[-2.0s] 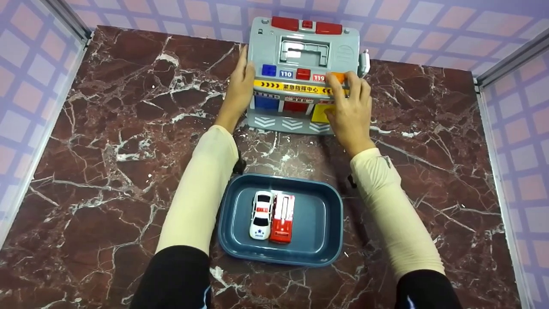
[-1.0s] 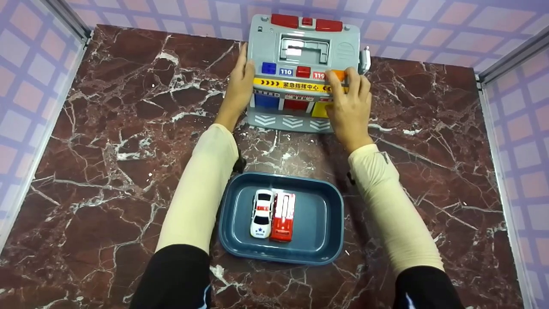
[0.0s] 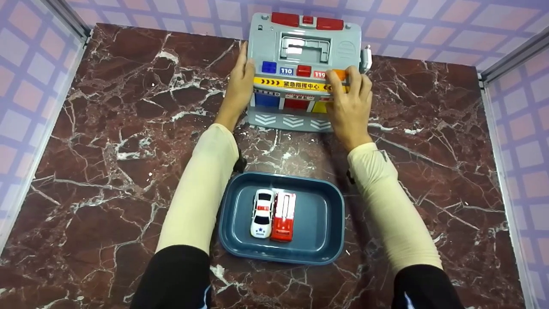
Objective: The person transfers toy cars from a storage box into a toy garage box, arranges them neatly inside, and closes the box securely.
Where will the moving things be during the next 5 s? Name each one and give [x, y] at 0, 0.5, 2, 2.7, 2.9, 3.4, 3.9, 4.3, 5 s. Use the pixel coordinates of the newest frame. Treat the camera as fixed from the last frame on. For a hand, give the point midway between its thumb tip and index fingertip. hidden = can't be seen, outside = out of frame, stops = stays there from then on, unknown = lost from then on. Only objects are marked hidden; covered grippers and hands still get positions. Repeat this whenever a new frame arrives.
right hand: [331, 82] [331, 81] [301, 84] [303, 76] [303, 76] [303, 75] [303, 76] [303, 77] [296, 115]

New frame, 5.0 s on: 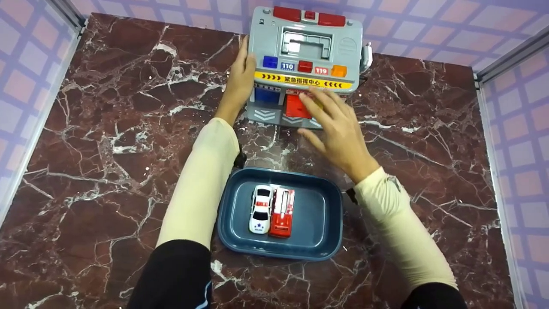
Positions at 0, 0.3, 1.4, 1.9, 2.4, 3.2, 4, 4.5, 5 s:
red toy fire truck: [281, 213] [281, 213] [282, 212] [281, 213] [281, 213] [281, 209] [283, 210] [287, 207] [292, 201]
right hand: [297, 110] [292, 129] [278, 193] [277, 202] [278, 201] [278, 197] [279, 195] [282, 192] [287, 185]

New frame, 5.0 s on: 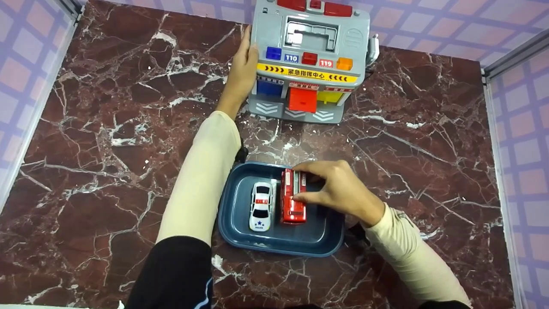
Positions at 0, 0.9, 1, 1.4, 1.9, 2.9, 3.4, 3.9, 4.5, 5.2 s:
red toy fire truck: [293, 197] [296, 184] [296, 183] [300, 172] [302, 157] [303, 144] [302, 143] [301, 142] [299, 136] [297, 132]
right hand: [289, 180] [293, 168] [294, 165] [300, 153] [304, 138] [304, 125] [303, 125] [305, 124] [301, 120] [297, 120]

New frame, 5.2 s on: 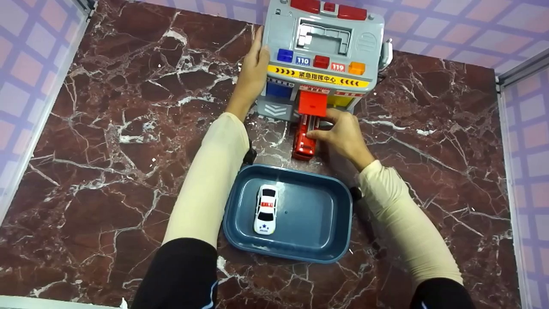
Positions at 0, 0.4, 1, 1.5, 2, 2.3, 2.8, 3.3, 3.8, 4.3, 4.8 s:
red toy fire truck: [305, 136] [304, 134] [303, 130] [303, 129] [305, 127] [305, 127] [305, 127] [305, 125] stops
right hand: [306, 123] [306, 121] [309, 128] [307, 123] [308, 124] [308, 124] [307, 123] [310, 119] [310, 115] [311, 112] [316, 111]

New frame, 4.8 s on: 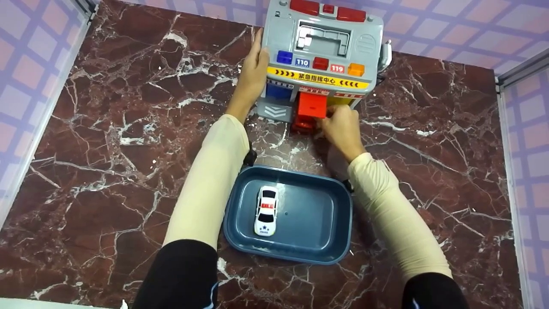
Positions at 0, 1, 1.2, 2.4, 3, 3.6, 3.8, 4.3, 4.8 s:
right hand: [316, 112] [312, 108] [313, 108] [317, 99] [317, 97] [318, 94] [318, 94] [316, 89] [312, 92]

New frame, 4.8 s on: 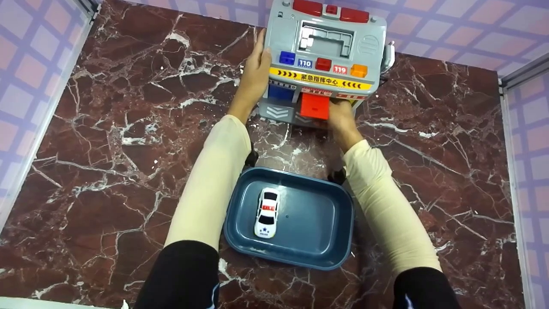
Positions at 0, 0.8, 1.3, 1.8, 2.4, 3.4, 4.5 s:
red toy garage door: [315, 106] [315, 106] [314, 106] [311, 107] [307, 106] [305, 101] [305, 99]
right hand: [314, 93] [319, 105] [324, 89] [307, 80] [304, 82] [309, 74] [308, 72]

